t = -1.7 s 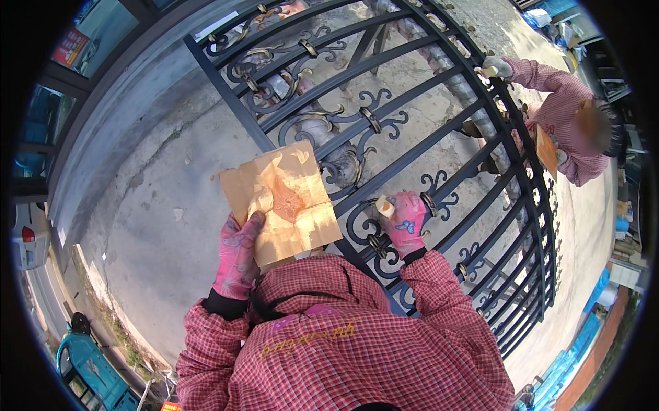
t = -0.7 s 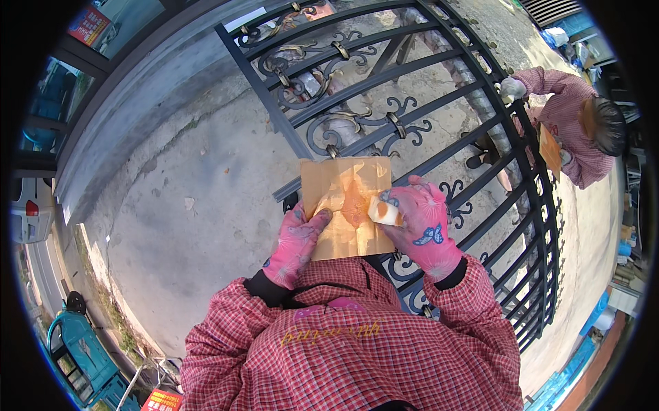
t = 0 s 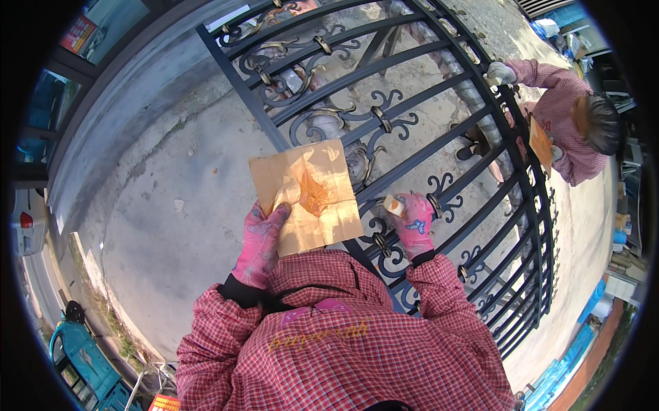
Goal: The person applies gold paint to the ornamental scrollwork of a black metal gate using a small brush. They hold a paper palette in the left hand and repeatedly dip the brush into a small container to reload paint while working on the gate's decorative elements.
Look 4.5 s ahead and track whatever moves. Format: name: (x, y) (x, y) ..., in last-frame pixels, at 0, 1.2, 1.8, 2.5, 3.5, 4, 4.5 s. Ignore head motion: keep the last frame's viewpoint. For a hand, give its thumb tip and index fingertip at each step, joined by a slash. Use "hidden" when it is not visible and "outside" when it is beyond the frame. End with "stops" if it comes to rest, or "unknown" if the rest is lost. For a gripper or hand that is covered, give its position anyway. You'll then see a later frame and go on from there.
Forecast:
brown paper palette with gold paint: (307, 197) (308, 196) (309, 197) (309, 199) (325, 153) (348, 128) (356, 131)
small white paint-stained sponge applicator: (394, 206) (410, 194) (422, 189) (404, 203) (344, 191) (393, 229) (390, 228)
left hand: (285, 206)/(285, 191) (287, 205)/(285, 190) (288, 205)/(286, 191) (287, 209)/(286, 195) (305, 144)/(315, 136) (329, 116)/(334, 109) (339, 115)/(344, 109)
right hand: (392, 211)/(400, 198) (409, 200)/(413, 186) (419, 195)/(420, 182) (409, 205)/(403, 192) (335, 195)/(365, 184) (388, 221)/(397, 235) (387, 221)/(395, 234)

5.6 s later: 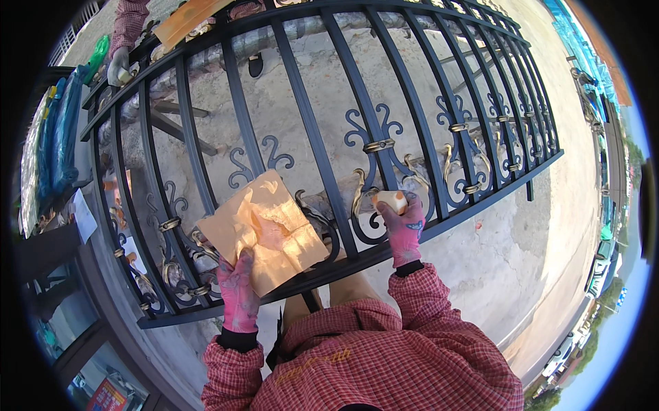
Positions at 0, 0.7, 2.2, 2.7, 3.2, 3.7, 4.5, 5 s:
brown paper palette with gold paint: (264, 232) (236, 271) (263, 323) (261, 326) (260, 326) (265, 329) (269, 334) (267, 336)
small white paint-stained sponge applicator: (389, 201) (409, 216) (302, 177) (301, 179) (304, 165) (308, 183) (322, 207) (321, 205)
left hand: (245, 252)/(237, 235) (223, 292)/(215, 275) (265, 345)/(255, 334) (264, 348)/(254, 338) (263, 349)/(253, 337) (269, 351)/(259, 339) (272, 355)/(262, 345) (270, 356)/(260, 345)
right hand: (381, 205)/(396, 195) (403, 221)/(419, 202) (309, 185)/(297, 169) (302, 183)/(293, 166) (309, 179)/(298, 162) (314, 182)/(301, 177) (324, 198)/(308, 199) (325, 201)/(312, 204)

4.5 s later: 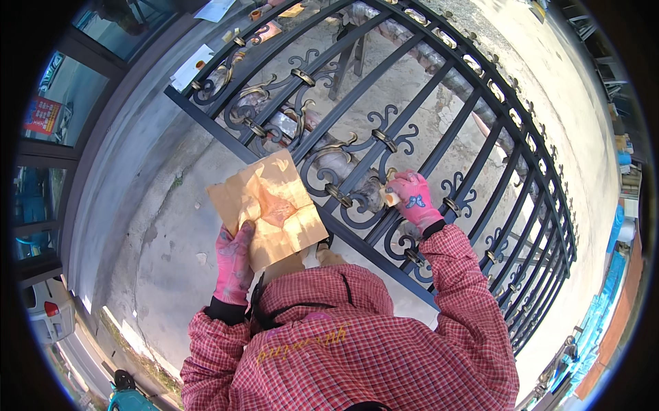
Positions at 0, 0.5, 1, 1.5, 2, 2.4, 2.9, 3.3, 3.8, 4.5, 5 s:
brown paper palette with gold paint: (269, 209) (264, 209) (286, 215) (315, 219) (286, 227) (279, 228) (279, 224) (283, 223) (285, 223) (251, 224) (249, 218)
small white paint-stained sponge applicator: (391, 196) (391, 195) (395, 185) (361, 208) (395, 186) (389, 188) (383, 178) (368, 176) (315, 212) (353, 187) (342, 179)
left hand: (249, 223)/(247, 210) (244, 222)/(244, 209) (269, 228)/(267, 215) (297, 232)/(294, 219) (270, 243)/(266, 231) (264, 244)/(260, 234) (263, 240)/(260, 230) (267, 238)/(265, 228) (272, 236)/(269, 224) (239, 240)/(237, 229) (236, 236)/(236, 226)
right hand: (398, 194)/(392, 181) (394, 196)/(389, 187) (395, 194)/(396, 177) (359, 219)/(359, 199) (388, 193)/(399, 181) (382, 191)/(393, 181) (382, 187)/(385, 172) (361, 185)/(367, 168) (318, 221)/(311, 199) (349, 193)/(355, 176) (341, 187)/(350, 173)

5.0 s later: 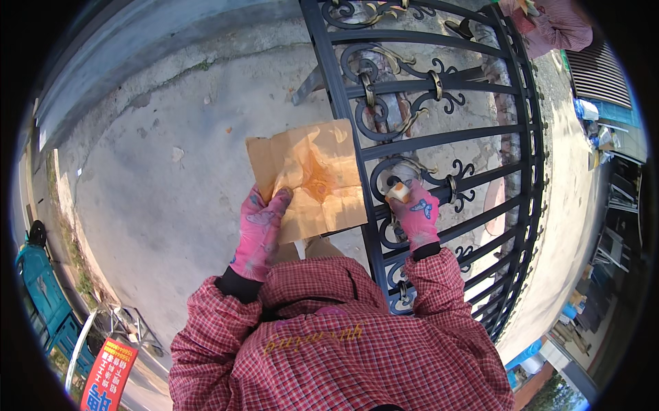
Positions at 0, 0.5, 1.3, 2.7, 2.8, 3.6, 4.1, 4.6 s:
brown paper palette with gold paint: (309, 181) (313, 180) (322, 187) (343, 161) (331, 155) (320, 151) (324, 152) (325, 153)
small white paint-stained sponge applicator: (397, 193) (401, 216) (396, 226) (448, 172) (441, 173) (402, 173) (420, 161) (434, 163)
left hand: (283, 192)/(283, 177) (288, 191)/(287, 174) (298, 195)/(294, 180) (321, 165)/(322, 150) (309, 160)/(308, 146) (297, 155)/(293, 144) (300, 158)/(298, 145) (301, 159)/(298, 148)
right hand: (393, 200)/(407, 193) (394, 218)/(408, 211) (390, 229)/(403, 225) (433, 180)/(450, 165) (430, 177)/(444, 164) (405, 177)/(417, 163) (419, 166)/(431, 153) (432, 167)/(440, 156)

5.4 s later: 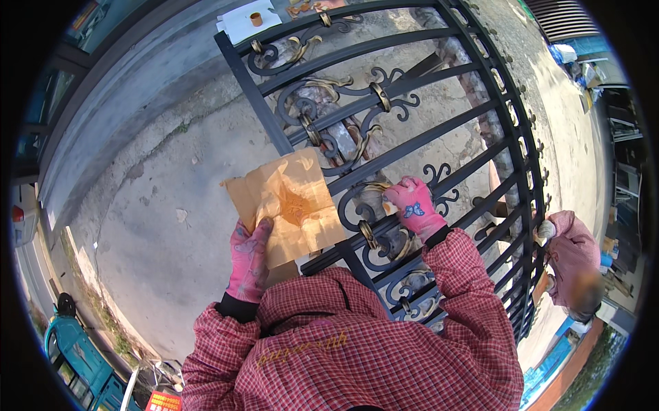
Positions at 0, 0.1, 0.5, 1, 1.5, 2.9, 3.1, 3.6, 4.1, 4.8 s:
brown paper palette with gold paint: (286, 208) (286, 207) (308, 210) (335, 213) (317, 202) (319, 199) (315, 198) (297, 204) (258, 191) (219, 158)
small white paint-stained sponge applicator: (389, 206) (388, 206) (399, 199) (373, 228) (435, 186) (437, 209) (439, 215) (436, 214) (456, 231) (320, 202)
left hand: (266, 220)/(263, 206) (266, 220)/(264, 207) (289, 220)/(286, 205) (316, 221)/(316, 205) (296, 211)/(294, 199) (298, 208)/(294, 195) (295, 209)/(290, 195) (278, 218)/(272, 201) (237, 209)/(235, 189) (198, 172)/(208, 152)
right hand: (400, 204)/(388, 194) (398, 208)/(386, 199) (387, 210)/(399, 187) (376, 238)/(378, 211) (429, 191)/(438, 183) (432, 213)/(441, 204) (430, 218)/(440, 210) (429, 217)/(442, 210) (453, 231)/(461, 226) (299, 207)/(330, 189)

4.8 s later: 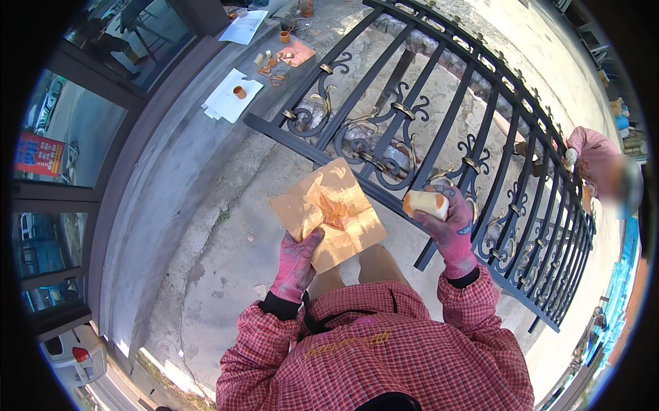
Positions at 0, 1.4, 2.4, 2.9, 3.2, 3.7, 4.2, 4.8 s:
brown paper palette with gold paint: (327, 214) (319, 156) stops
small white paint-stained sponge applicator: (425, 204) (421, 136) (416, 151) (415, 161) (419, 158) (417, 160) (412, 162) (406, 161)
left hand: (318, 232)/(312, 214) (309, 167)/(304, 158) (312, 171)/(307, 162) stops
right hand: (415, 215)/(426, 193) (418, 144)/(422, 133) (420, 154)/(420, 141) (421, 162)/(418, 149) (419, 165)/(414, 153) (422, 161)/(417, 151) (415, 168)/(411, 153) (410, 170)/(410, 154)

